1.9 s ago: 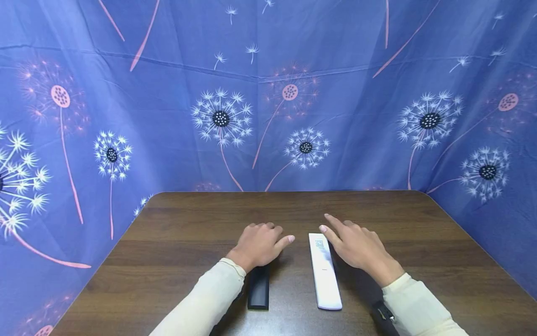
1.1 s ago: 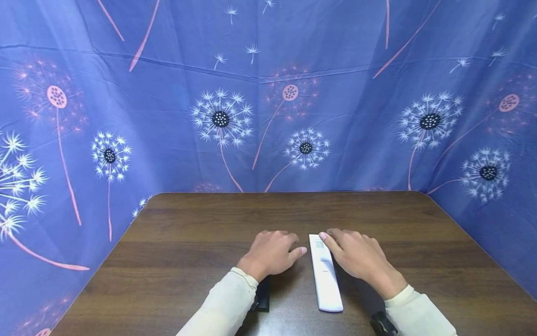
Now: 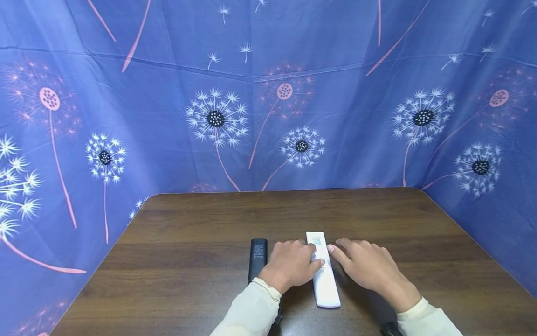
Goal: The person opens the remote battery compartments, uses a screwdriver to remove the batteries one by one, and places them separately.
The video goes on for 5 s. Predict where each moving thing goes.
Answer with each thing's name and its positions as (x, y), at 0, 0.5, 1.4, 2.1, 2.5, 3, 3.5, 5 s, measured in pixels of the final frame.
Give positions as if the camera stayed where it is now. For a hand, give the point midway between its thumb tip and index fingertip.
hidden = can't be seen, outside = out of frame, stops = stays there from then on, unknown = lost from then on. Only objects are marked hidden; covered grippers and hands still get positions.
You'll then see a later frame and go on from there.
white remote control: (323, 269) (323, 269) (325, 268) (327, 265) (329, 263) (333, 256) (333, 253) (323, 246)
left hand: (324, 259) (323, 245) (327, 247) (327, 239) (324, 234) (323, 224) (328, 226) (315, 213)
right hand: (338, 249) (340, 253) (343, 252) (342, 258) (341, 263) (337, 259) (341, 260) (332, 253)

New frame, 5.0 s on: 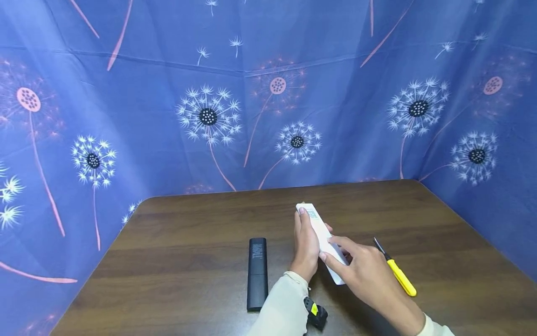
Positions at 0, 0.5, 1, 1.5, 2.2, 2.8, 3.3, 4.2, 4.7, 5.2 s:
white remote control: (323, 243) (322, 244) (326, 246) (327, 248) (332, 255) (332, 253) (330, 250) (328, 249) (325, 248) (322, 247)
left hand: (313, 210) (313, 208) (316, 206) (322, 205) (338, 211) (337, 210) (334, 208) (332, 208) (327, 208) (324, 211)
right hand: (332, 250) (330, 251) (333, 254) (335, 258) (341, 266) (342, 264) (342, 261) (339, 256) (337, 253) (332, 251)

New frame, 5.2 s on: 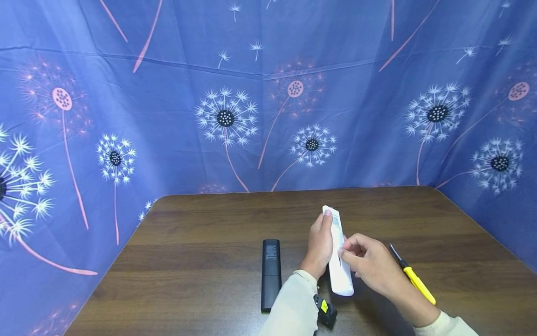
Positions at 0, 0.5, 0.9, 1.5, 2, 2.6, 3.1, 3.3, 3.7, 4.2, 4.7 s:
white remote control: (338, 250) (338, 250) (337, 249) (335, 247) (335, 248) (335, 247) (333, 246) (333, 244) (331, 243) (332, 240) (328, 240)
white battery cover: (343, 269) (344, 268) (343, 266) (342, 266) (344, 266) (353, 263) (361, 270) (365, 273) (365, 276) (364, 268) (368, 278)
blue and silver battery: hidden hidden hidden hidden hidden (341, 268) (339, 266) (340, 263) (338, 262) (339, 257) (334, 257)
left hand: (340, 214) (338, 214) (338, 214) (337, 213) (338, 212) (338, 209) (333, 207) (329, 207) (327, 214) (331, 211) (325, 212)
right hand: (348, 254) (347, 253) (347, 253) (346, 256) (347, 253) (357, 248) (361, 258) (366, 262) stops

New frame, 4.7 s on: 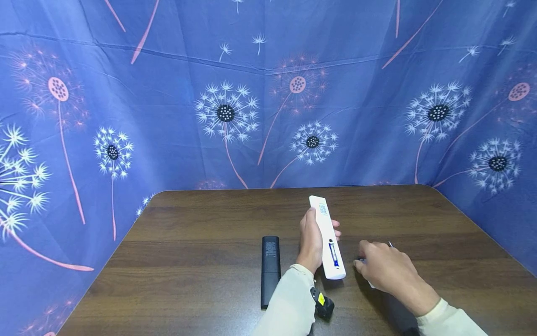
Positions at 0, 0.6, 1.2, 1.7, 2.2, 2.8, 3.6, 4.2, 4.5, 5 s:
yellow-handled screwdriver: (390, 245) (390, 245) (390, 245) (410, 271) (408, 272) (404, 268) (392, 259) (388, 258) (386, 260) (378, 263)
right hand: (366, 263) (381, 258) (401, 260) (405, 263) (412, 273) (412, 268) (394, 260) (392, 259) (384, 261) (377, 269)

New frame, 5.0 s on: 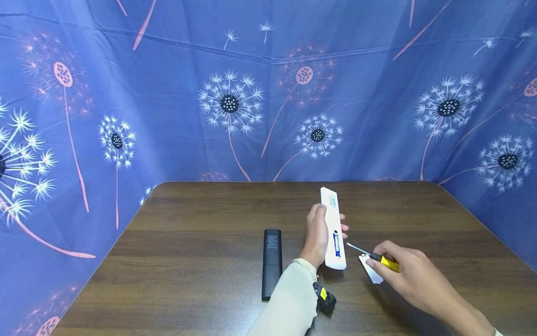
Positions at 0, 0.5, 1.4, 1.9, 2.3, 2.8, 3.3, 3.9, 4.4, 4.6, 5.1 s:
blue and silver battery: (336, 245) (336, 245) (337, 246) (337, 247) (338, 247) (338, 248) (337, 248) (338, 249) (341, 250) (341, 253) (341, 256)
right hand: (379, 266) (371, 273) (370, 270) (369, 271) (373, 274) (373, 274) (374, 275) (378, 277) (383, 278) (382, 278) (371, 274)

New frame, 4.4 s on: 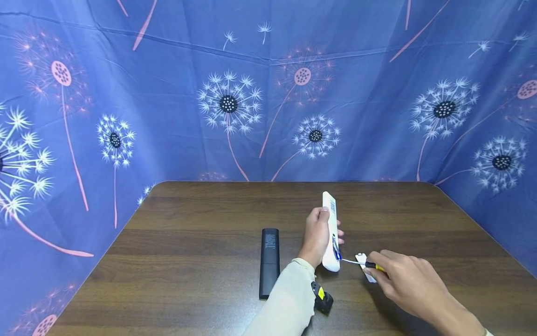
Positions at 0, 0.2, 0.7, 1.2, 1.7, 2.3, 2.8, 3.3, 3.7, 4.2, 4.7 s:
yellow-handled screwdriver: (375, 266) (376, 267) (367, 265) (369, 263) (367, 259) (365, 259) (368, 257) (367, 252) (366, 252) (364, 249) (367, 252)
blue and silver battery: (336, 248) (337, 251) (337, 254) (342, 255) (347, 252) (356, 273) stops
left hand: (336, 211) (336, 212) (340, 211) (341, 211) (344, 212) (345, 213) (337, 213) (337, 213) (338, 214) (341, 216) (346, 217)
right hand: (378, 276) (377, 276) (366, 272) (371, 271) (367, 266) (365, 264) (366, 260) (366, 254) (364, 253) (367, 252) (367, 257)

